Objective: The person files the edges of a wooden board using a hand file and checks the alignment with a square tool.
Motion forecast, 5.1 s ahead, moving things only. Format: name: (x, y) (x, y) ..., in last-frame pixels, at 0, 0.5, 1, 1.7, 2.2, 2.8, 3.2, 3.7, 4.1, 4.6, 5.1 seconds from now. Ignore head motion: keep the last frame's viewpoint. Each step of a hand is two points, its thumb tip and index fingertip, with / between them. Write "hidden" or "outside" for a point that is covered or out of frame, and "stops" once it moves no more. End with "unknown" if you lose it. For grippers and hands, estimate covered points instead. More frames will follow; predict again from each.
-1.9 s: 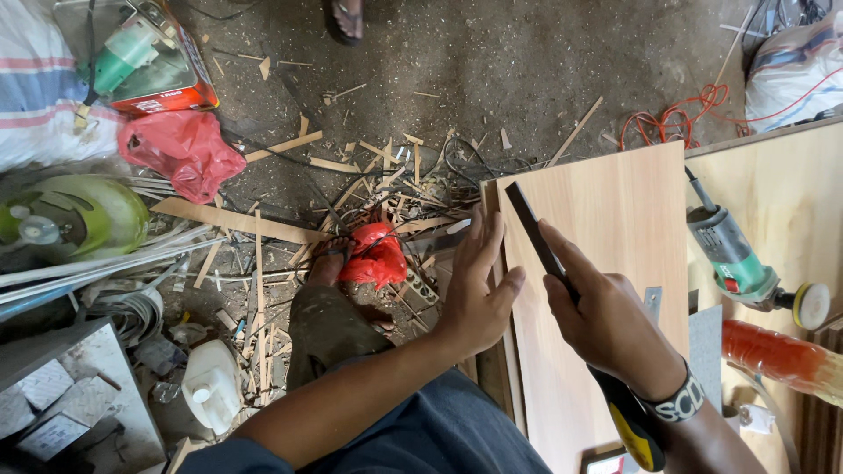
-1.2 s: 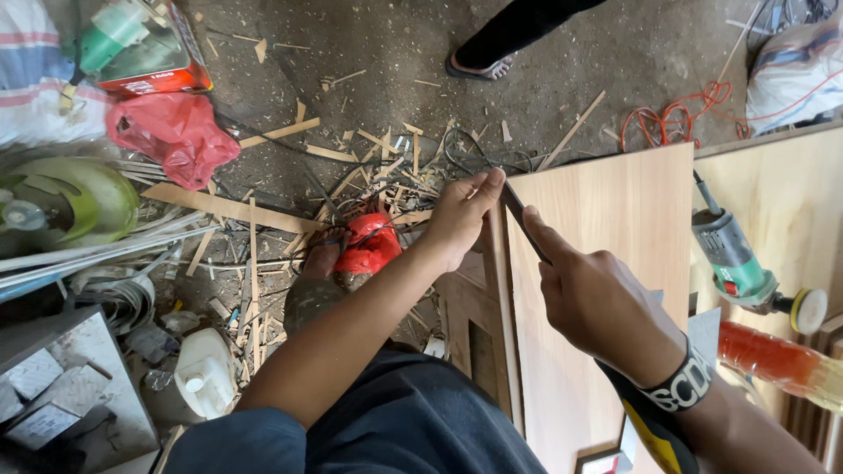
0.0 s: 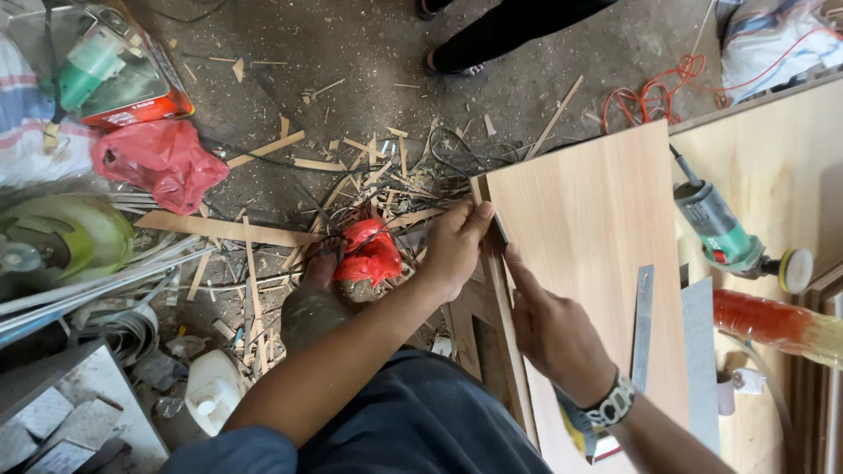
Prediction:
flat hand file with black and yellow handle: (523, 302) (527, 317) (529, 315) (572, 354) (570, 336) (542, 305) (539, 305) (548, 312) (536, 316) (549, 327) (526, 345)
left hand: (489, 204)/(493, 226) (493, 222)/(510, 239) (492, 220)/(498, 247) (479, 247)/(472, 251) (496, 269)/(483, 227) (489, 219)/(487, 250) (496, 217)/(499, 229) (497, 231)/(496, 242) (490, 238)/(496, 237) (497, 250)/(499, 256) (498, 249)/(502, 249)
right hand: (520, 302)/(510, 246) (525, 321)/(516, 270) (517, 310)/(510, 262) (559, 350)/(558, 293) (562, 337)/(555, 280) (544, 303)/(514, 254) (533, 305)/(507, 259) (551, 314)/(522, 273) (534, 319)/(512, 266) (550, 329)/(520, 277) (516, 344)/(501, 287)

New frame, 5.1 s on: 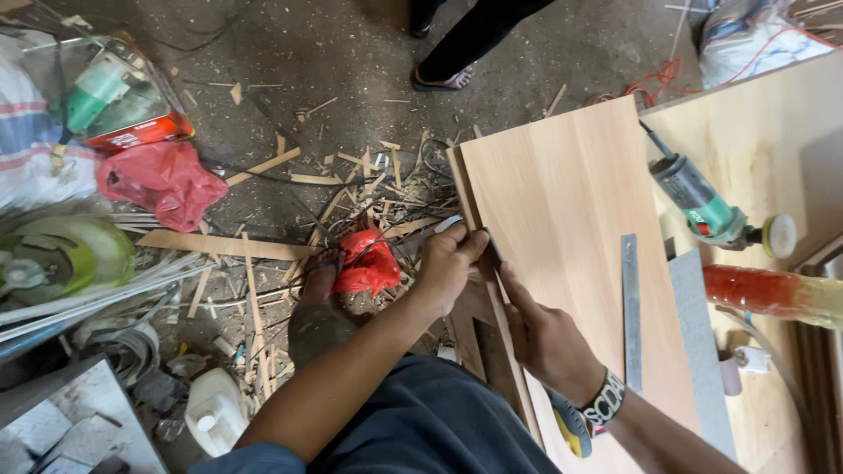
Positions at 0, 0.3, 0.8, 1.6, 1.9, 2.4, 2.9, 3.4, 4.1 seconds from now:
flat hand file with black and yellow handle: (518, 313) (540, 305) (532, 319) (528, 330) (528, 330) (546, 330) (517, 339) (546, 347) (549, 358)
left hand: (487, 230)/(492, 231) (490, 233)/(490, 229) (487, 236)/(491, 244) (488, 254)/(487, 267) (485, 252)/(493, 262) (492, 267)/(499, 274) (488, 265)/(496, 280) (494, 281)/(499, 291) (481, 277)/(465, 256)
right hand: (508, 313)/(490, 259) (537, 305)/(505, 261) (526, 319)/(501, 268) (526, 335)/(512, 280) (525, 328)/(510, 280) (541, 335)/(513, 284) (513, 343)/(505, 294) (534, 355)/(516, 310) (540, 364)/(534, 309)

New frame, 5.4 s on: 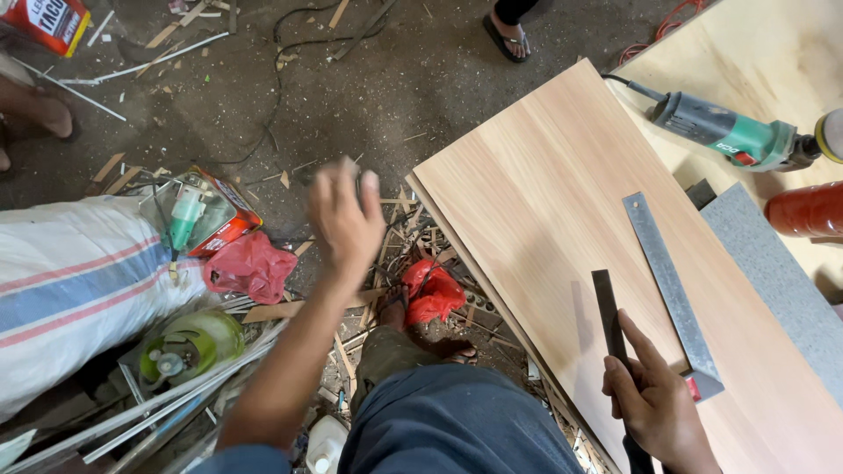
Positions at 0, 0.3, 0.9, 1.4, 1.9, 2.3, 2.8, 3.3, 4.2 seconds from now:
flat hand file with black and yellow handle: (619, 362) (621, 352) (621, 356) (612, 353) (609, 359) (611, 359) (615, 349) (622, 355) (648, 376)
left hand: (370, 174)/(352, 159) (507, 303)/(503, 316) (461, 258)/(464, 267) (495, 282)/(491, 306) (436, 232)/(445, 235) (445, 228)/(449, 257) (488, 338)/(509, 320) (349, 150)/(344, 155) (502, 330)/(482, 291)
right hand: (613, 365)/(624, 312) (613, 353)/(626, 303) (615, 359)/(628, 310) (605, 358)/(619, 308) (602, 364)/(619, 315) (604, 365)/(622, 316) (608, 355)/(624, 306) (614, 359)/(634, 312) (641, 383)/(652, 329)

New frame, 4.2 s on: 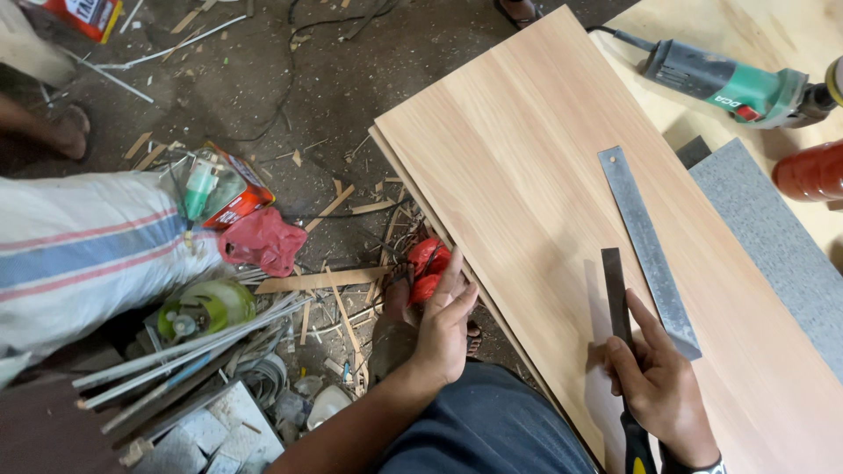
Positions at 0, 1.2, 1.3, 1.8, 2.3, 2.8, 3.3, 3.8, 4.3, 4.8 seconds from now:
flat hand file with black and yellow handle: (622, 338) (587, 334) (561, 333) (546, 291) (525, 280) (521, 280) (522, 282) (514, 304) (534, 297) (528, 318)
left hand: (472, 288)/(458, 252) (447, 212)/(416, 182) (440, 191)/(410, 167) (466, 258)/(461, 227) (450, 218)/(476, 213) (462, 213)/(479, 224) (462, 221)/(480, 214) (474, 233)/(481, 255) (470, 232)/(492, 231) (480, 246)/(481, 274)
right hand: (613, 345)/(630, 292) (581, 346)/(584, 289) (554, 344)/(553, 289) (541, 300)/(524, 242) (522, 285)/(490, 238) (514, 283)/(488, 247) (524, 291)/(493, 244) (511, 310)/(491, 266) (532, 305)/(505, 259) (525, 326)/(503, 278)

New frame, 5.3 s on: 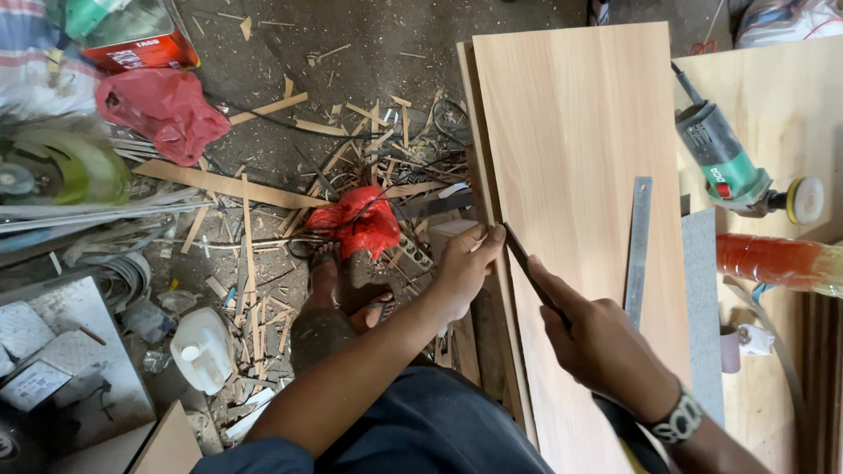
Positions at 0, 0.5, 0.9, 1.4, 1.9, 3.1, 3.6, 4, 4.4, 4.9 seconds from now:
flat hand file with black and yellow handle: (552, 307) (532, 327) (532, 327) (527, 342) (547, 337) (559, 353) (525, 364) (560, 369) (531, 371) (554, 374)
left hand: (502, 227)/(509, 229) (507, 245)/(505, 266) (505, 243)/(508, 258) (508, 260)/(502, 282) (507, 260)/(513, 262) (513, 280)/(515, 290) (509, 286)/(505, 300) (517, 296)/(519, 298) (511, 296)/(515, 296) (517, 306)/(516, 305)
right hand: (550, 313)/(532, 257) (528, 334)/(525, 279) (524, 330)/(519, 281) (517, 349)/(521, 297) (537, 343)/(527, 294) (551, 355)/(529, 301) (519, 367)/(523, 312) (553, 380)/(534, 316) (524, 368)/(525, 319) (545, 390)/(534, 329)

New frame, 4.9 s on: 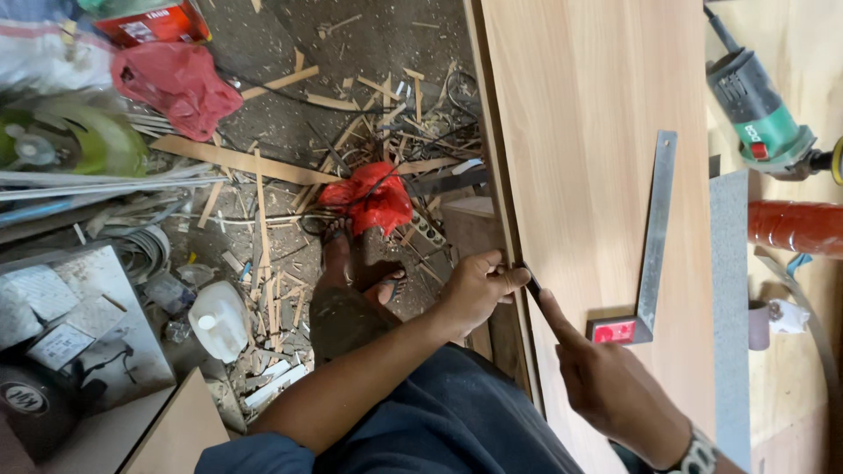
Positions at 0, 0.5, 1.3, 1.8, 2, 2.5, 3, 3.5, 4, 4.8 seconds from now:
flat hand file with black and yellow handle: (568, 341) (541, 348) (546, 358) (570, 370) (551, 376) (571, 369) (566, 372) (616, 391) (615, 420) (608, 410)
left hand: (530, 271)/(528, 271) (526, 274)/(527, 271) (519, 277)/(520, 283) (527, 293)/(532, 292) (527, 295)/(529, 303) (524, 285)/(522, 286) (532, 293)/(532, 288) (526, 324)/(517, 333) (521, 309)/(525, 319) (517, 272)/(504, 261)
right hand: (558, 358)/(547, 295) (534, 353)/(536, 296) (540, 359)/(541, 302) (567, 381)/(547, 313) (537, 375)/(544, 323) (567, 375)/(543, 319) (558, 379)/(537, 323) (609, 399)/(619, 334) (608, 425)/(625, 368) (604, 417)/(624, 364)

